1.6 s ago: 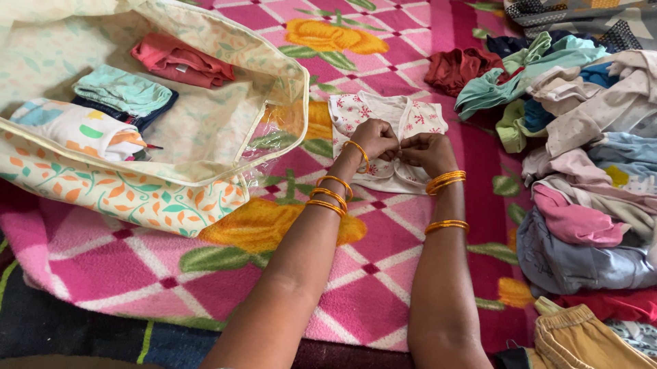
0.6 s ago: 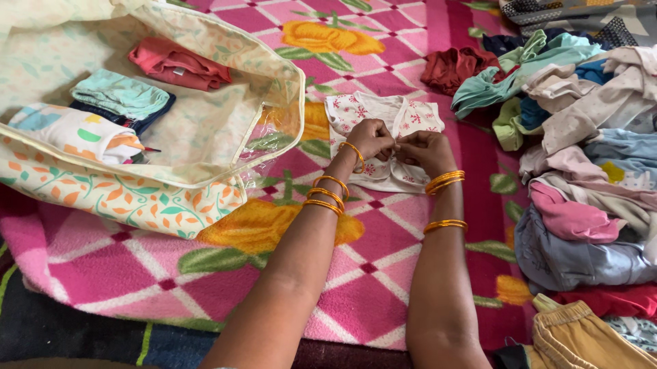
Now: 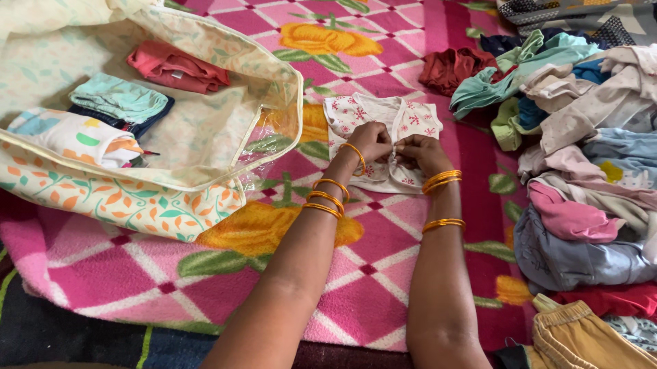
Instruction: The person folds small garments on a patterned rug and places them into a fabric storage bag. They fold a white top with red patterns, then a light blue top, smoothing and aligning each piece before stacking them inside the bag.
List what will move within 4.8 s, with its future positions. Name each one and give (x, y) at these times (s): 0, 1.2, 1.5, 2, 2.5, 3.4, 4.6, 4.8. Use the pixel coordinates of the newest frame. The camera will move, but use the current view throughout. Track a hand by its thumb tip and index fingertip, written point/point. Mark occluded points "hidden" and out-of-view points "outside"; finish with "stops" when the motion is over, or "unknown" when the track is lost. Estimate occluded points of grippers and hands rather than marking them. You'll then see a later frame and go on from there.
left hand: (391, 146)/(386, 144) (388, 132)/(382, 138) stops
right hand: (398, 147)/(396, 147) (400, 132)/(402, 136) (401, 131)/(400, 134) stops

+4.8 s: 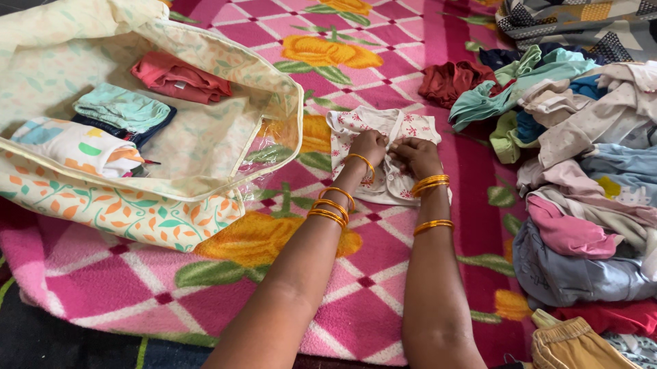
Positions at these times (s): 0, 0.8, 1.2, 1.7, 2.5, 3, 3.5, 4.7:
white top with red snowflake pattern: (387, 155) (385, 157) (386, 157) (387, 156) (382, 157) (378, 160) (400, 116) (390, 124)
left hand: (384, 141)/(381, 146) (365, 142)/(369, 140) (365, 143)/(365, 135) (388, 146)/(382, 146) (395, 120)/(384, 139) (360, 111)/(356, 116) (345, 73)/(350, 74) (347, 150)/(333, 150)
right hand: (395, 145)/(394, 147) (381, 146)/(386, 136) (395, 136)/(404, 127) (394, 152)/(396, 147) (396, 139)/(399, 123) (404, 167)/(407, 154) (475, 104)/(478, 101) (441, 168)/(445, 159)

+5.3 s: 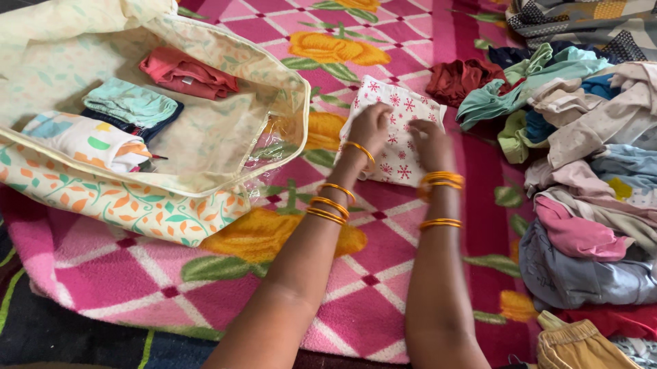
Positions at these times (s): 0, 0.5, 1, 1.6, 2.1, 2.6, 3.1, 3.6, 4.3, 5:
left hand: (386, 113)/(388, 111) (395, 132)/(380, 111) (394, 134)/(383, 108) (360, 122)/(348, 107) (358, 144)/(347, 147) (354, 168)/(338, 161) (355, 139)/(351, 134) (364, 139)/(368, 125) (356, 149)/(351, 145) (371, 138)/(364, 137)
right hand: (411, 131)/(412, 125) (408, 138)/(431, 125) (396, 136)/(419, 114) (449, 143)/(463, 135) (447, 160)/(445, 168) (432, 186)/(443, 188) (448, 178)/(451, 168) (408, 183)/(415, 169) (444, 180)/(443, 180) (422, 145)/(429, 145)

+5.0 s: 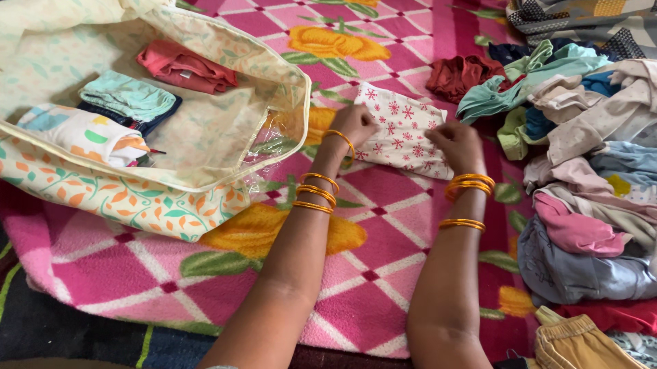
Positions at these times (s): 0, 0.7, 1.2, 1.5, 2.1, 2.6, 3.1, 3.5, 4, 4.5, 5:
left hand: (373, 131)/(366, 130) (362, 131)/(356, 132) (368, 116)/(361, 118) (374, 122)/(372, 108) (387, 106)/(392, 94) (385, 94)/(389, 93) (371, 86)/(377, 85) (372, 83)/(373, 81) (369, 87)/(366, 79) (370, 82)/(373, 72) (368, 83)/(368, 76)
right hand: (425, 139)/(432, 139) (444, 150)/(442, 161) (448, 125)/(452, 124) (428, 131)/(439, 118) (435, 113)/(441, 101) (432, 108)/(432, 103) (456, 100)/(456, 103) (466, 103)/(469, 106) (440, 112)/(443, 105) (459, 102)/(455, 95) (460, 109)/(469, 105)

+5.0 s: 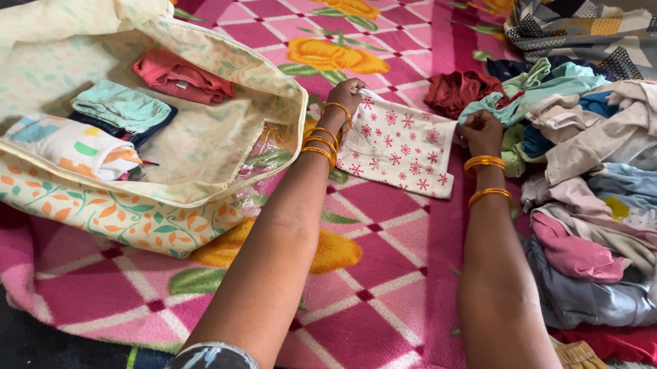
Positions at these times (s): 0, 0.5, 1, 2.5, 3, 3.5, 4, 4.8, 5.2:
white top with red snowflake pattern: (397, 145) (396, 149) stops
left hand: (364, 96)/(363, 90) (364, 99)/(365, 94) (357, 109)/(364, 102) (375, 136)/(350, 113) (379, 126)/(368, 102) (397, 149)/(380, 117) (416, 167)/(406, 136) (421, 175)/(415, 144) (422, 174)/(418, 144)
right hand: (456, 126)/(465, 123) (431, 135)/(436, 122) (451, 146)/(456, 136) (420, 149)/(447, 141) (439, 146)/(459, 157) (435, 148)/(453, 149) (440, 140)/(457, 147) (427, 149)/(441, 156) (435, 144)/(454, 141)

